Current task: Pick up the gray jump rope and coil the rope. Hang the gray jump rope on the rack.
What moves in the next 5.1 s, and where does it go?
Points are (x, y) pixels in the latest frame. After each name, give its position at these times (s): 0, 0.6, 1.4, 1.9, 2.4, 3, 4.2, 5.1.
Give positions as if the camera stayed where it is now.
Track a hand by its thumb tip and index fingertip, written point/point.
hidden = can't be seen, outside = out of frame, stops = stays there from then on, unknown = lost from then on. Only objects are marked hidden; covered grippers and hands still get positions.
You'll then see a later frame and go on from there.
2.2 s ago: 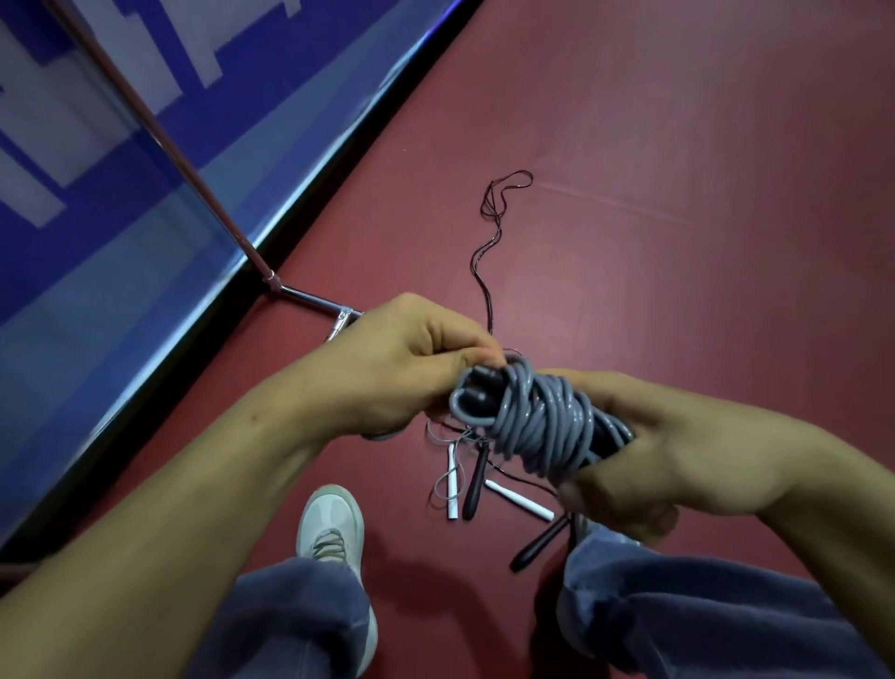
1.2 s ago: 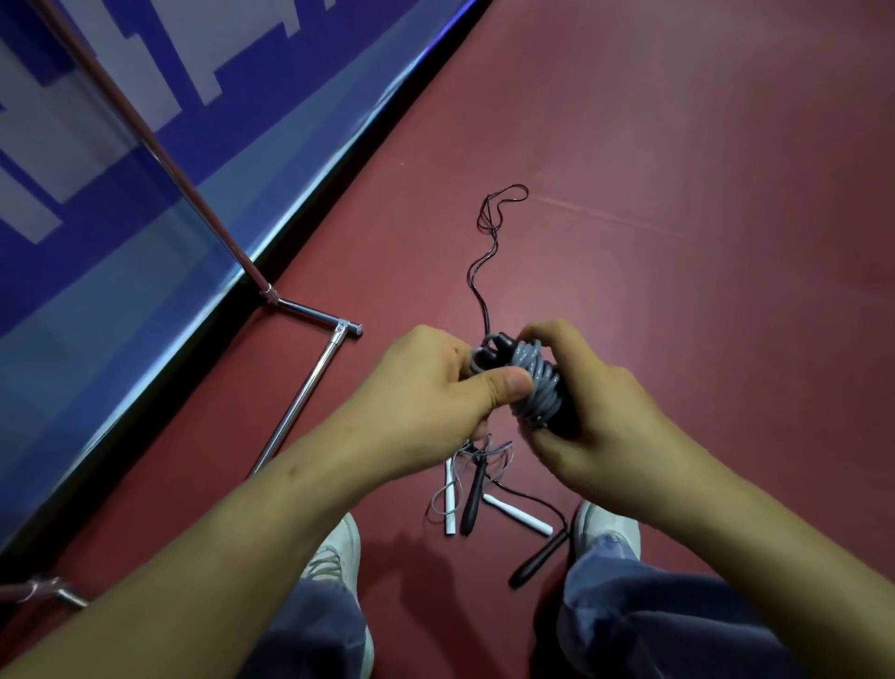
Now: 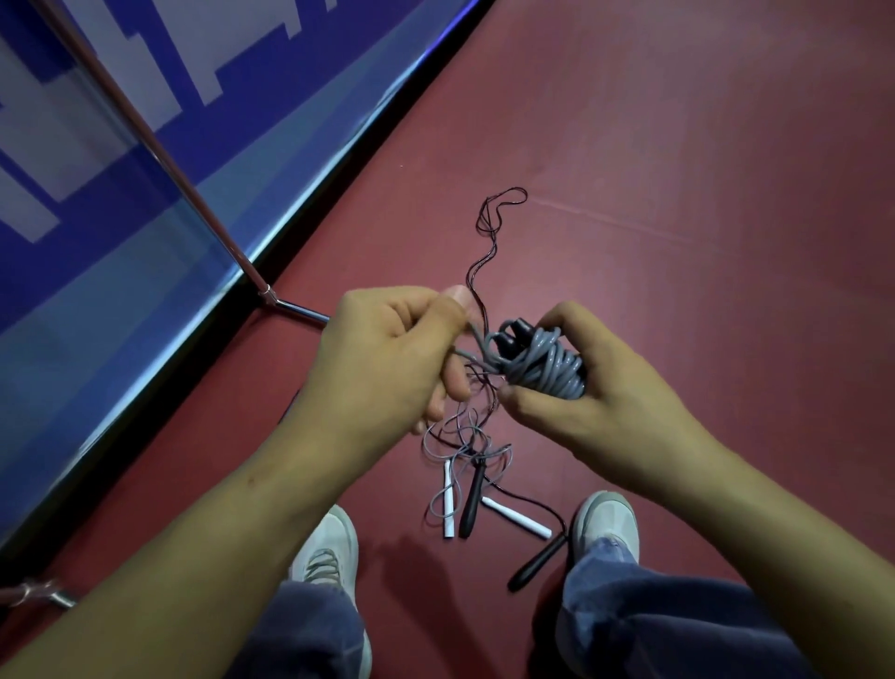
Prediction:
gray jump rope with black handles: (543, 361) (563, 348) (556, 344) (547, 346) (544, 346) (552, 351) (554, 349) (502, 354)
left hand: (460, 290)/(482, 319) (487, 303)/(499, 295) (499, 321)/(535, 307) (507, 333)/(519, 331) (500, 338)/(499, 318) (508, 336)/(499, 341) (467, 307)/(473, 312) (433, 280)/(444, 275)
right hand: (499, 392)/(533, 354) (517, 378)/(551, 346) (523, 369)/(566, 341) (522, 373)/(566, 332) (519, 380)/(556, 328) (516, 387)/(546, 332) (508, 345)/(532, 356) (466, 383)/(483, 350)

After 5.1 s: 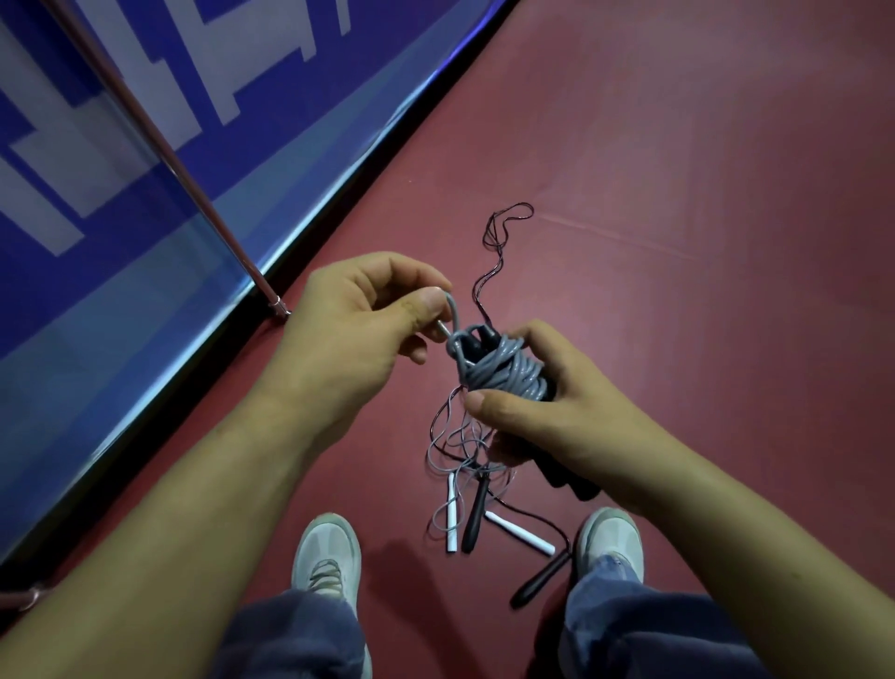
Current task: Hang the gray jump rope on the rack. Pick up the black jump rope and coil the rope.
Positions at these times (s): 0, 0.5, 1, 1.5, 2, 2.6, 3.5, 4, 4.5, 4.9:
gray jump rope with black handles: (503, 372) (460, 351) hidden hidden hidden outside hidden hidden hidden hidden
black jump rope: (482, 465) (482, 465) (482, 465) (482, 465) (482, 465) (482, 465) (482, 465) (482, 465) (504, 445) (519, 427)
left hand: (438, 300)/(449, 296) (422, 228)/(434, 214) unknown
right hand: (469, 400)/(486, 368) (419, 377)/(440, 336) unknown

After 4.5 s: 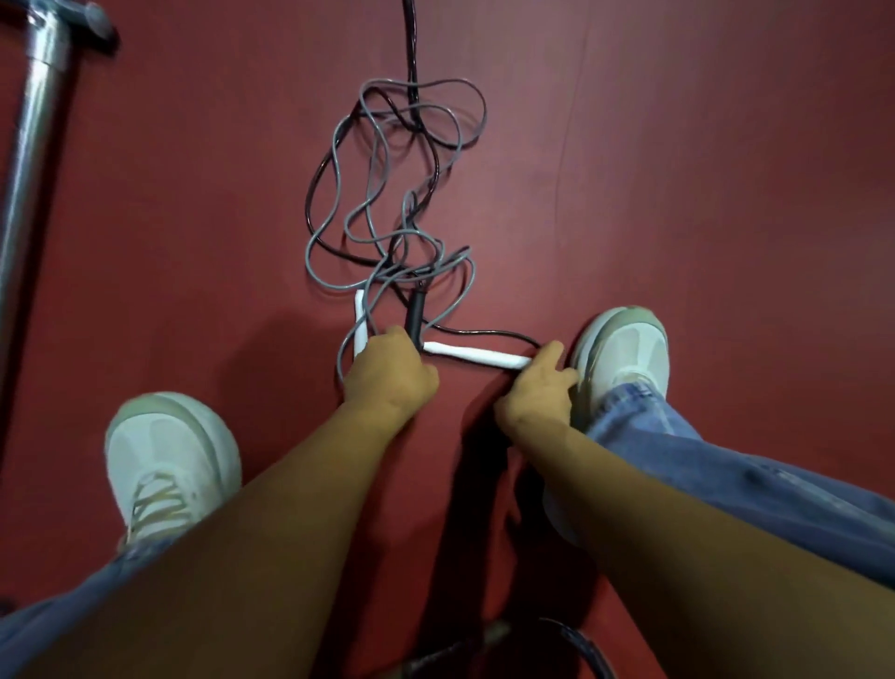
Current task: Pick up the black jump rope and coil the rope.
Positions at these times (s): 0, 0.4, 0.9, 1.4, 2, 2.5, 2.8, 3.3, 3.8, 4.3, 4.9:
left hand: (420, 364)/(400, 351) (372, 320)/(370, 336) unknown
right hand: (524, 396)/(546, 357) (504, 314)/(488, 292) unknown

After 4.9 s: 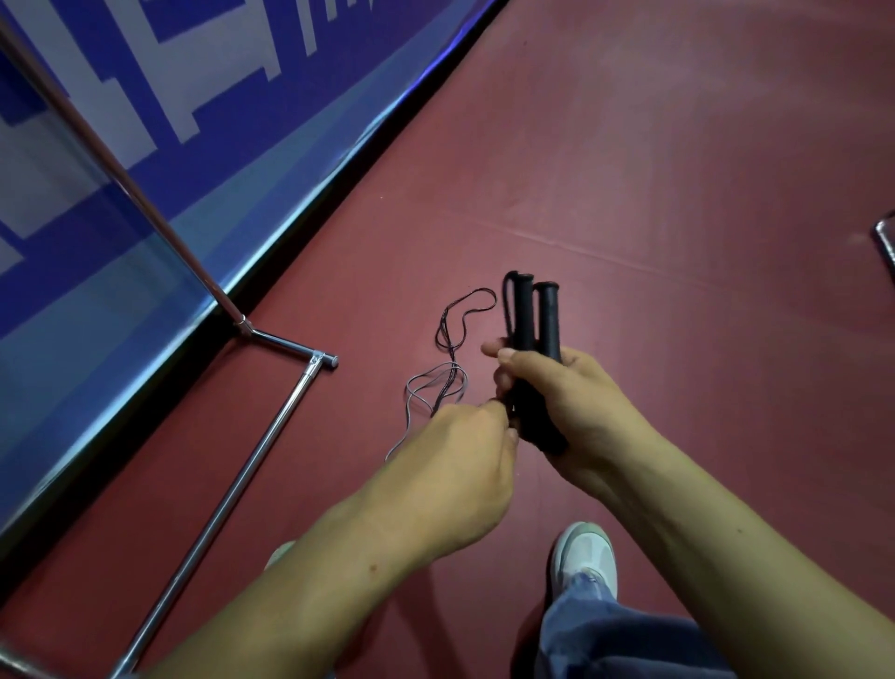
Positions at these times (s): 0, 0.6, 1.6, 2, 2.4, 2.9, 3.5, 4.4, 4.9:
black jump rope: (531, 343) (535, 361) (535, 364) (508, 468) (458, 462) (515, 385) (478, 441) (464, 503) (555, 359)
left hand: (517, 427)/(504, 444) (506, 416)/(491, 414) (476, 430)/(480, 466) (495, 462)/(476, 461) (466, 438)/(459, 443) (473, 480)/(459, 484) (454, 424)/(455, 438) (485, 493)/(458, 441) (503, 426)/(479, 493)
right hand: (494, 355)/(480, 354) (513, 379)/(529, 399) (512, 423)/(519, 383) (515, 497)/(518, 489) (455, 527)/(488, 519) (514, 422)/(511, 392) (463, 506)/(465, 490) (488, 546)/(460, 484) (518, 411)/(535, 379)

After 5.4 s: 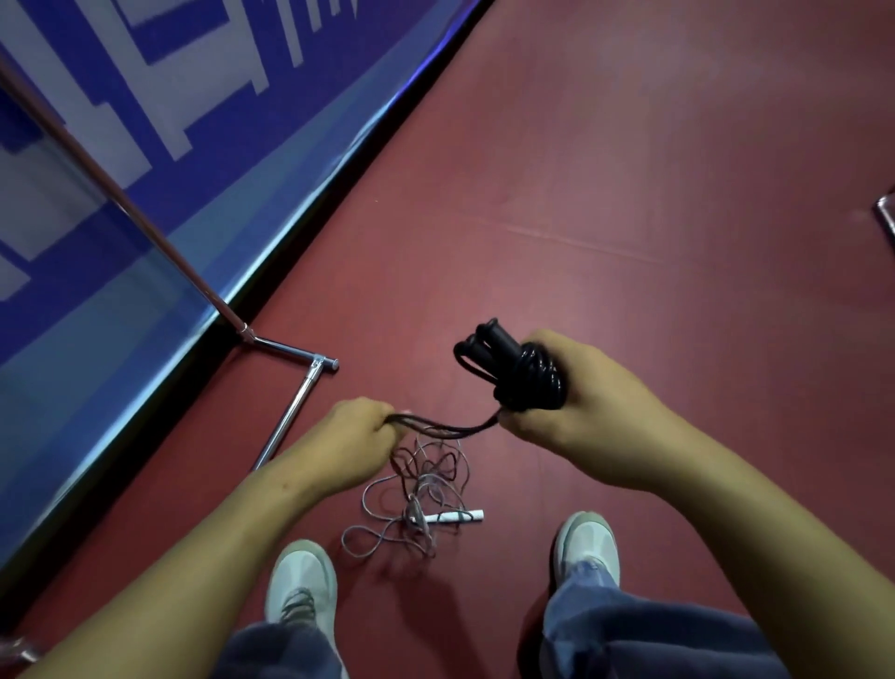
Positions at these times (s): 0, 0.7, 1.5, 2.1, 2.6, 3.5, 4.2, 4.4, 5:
black jump rope: (520, 372) (547, 356) (492, 373) (506, 367) (431, 466) (487, 458) (515, 377) (499, 398) (456, 455)
left hand: (402, 419)/(386, 449) (411, 368)/(379, 394) (408, 317)/(388, 360) (468, 425)/(433, 440) (448, 340)/(439, 366) (471, 437)/(454, 433) (445, 405)/(431, 438) (450, 433)/(415, 455) (437, 405)/(426, 420)
right hand: (502, 414)/(509, 384) (529, 392)/(539, 370) (485, 405)/(496, 379) (515, 399)/(518, 371) (445, 510)/(439, 482) (504, 481)/(475, 458) (521, 421)/(484, 368) (514, 436)/(484, 408) (470, 508)/(438, 482)

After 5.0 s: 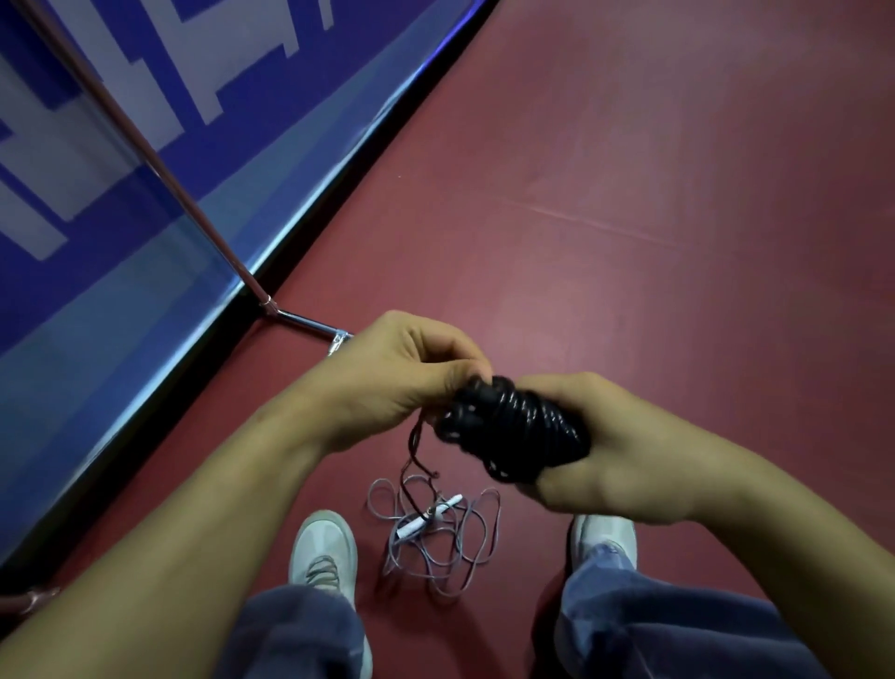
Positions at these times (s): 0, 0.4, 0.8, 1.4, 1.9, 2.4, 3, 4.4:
black jump rope: (515, 428) (566, 327) (536, 430) (557, 366) (546, 384) (533, 479) (553, 357) (576, 326)
thin gray jump rope with white handles: (434, 529) (434, 529) (434, 529) (434, 529) (434, 529) (434, 529) (434, 529) (436, 501)
left hand: (497, 378)/(484, 393) (524, 428)/(529, 451) (529, 435)/(518, 425) (532, 369)/(507, 425) (492, 408)/(467, 419) (506, 448)/(503, 417) (514, 340)/(509, 379) (439, 376)/(454, 374)
right hand: (527, 482)/(497, 455) (560, 383)/(542, 327) (550, 465)/(527, 422) (549, 438)/(538, 419) (563, 422)/(544, 388) (566, 513)/(516, 483) (546, 420)/(533, 363) (562, 390)/(542, 324)

